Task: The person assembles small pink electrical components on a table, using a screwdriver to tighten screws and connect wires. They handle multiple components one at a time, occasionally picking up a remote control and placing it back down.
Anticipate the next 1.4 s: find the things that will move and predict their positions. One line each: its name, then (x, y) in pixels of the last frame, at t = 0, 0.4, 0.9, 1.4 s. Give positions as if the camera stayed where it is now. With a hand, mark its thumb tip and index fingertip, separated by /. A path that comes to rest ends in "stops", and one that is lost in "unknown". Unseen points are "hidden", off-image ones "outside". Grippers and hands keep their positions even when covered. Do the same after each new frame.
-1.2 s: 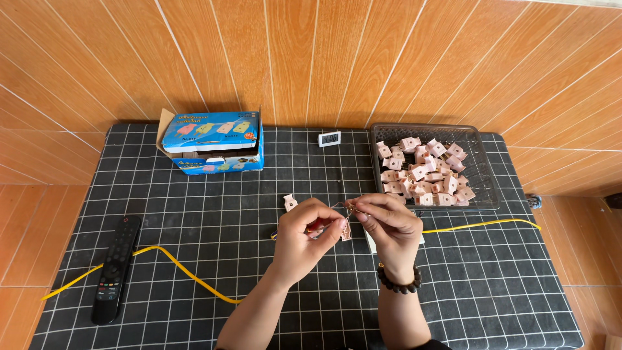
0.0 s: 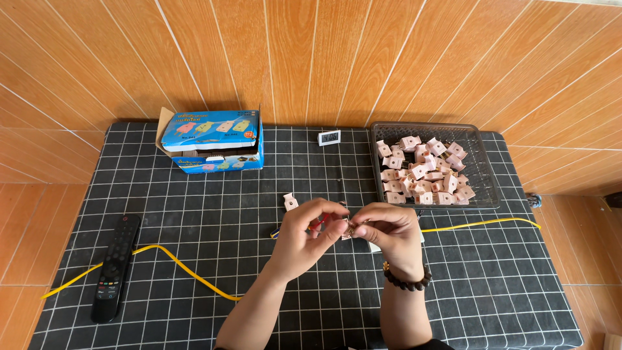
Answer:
right hand: (353, 229)/(356, 221) (346, 231)/(351, 224) (353, 216)/(357, 216) (355, 216)/(359, 215)

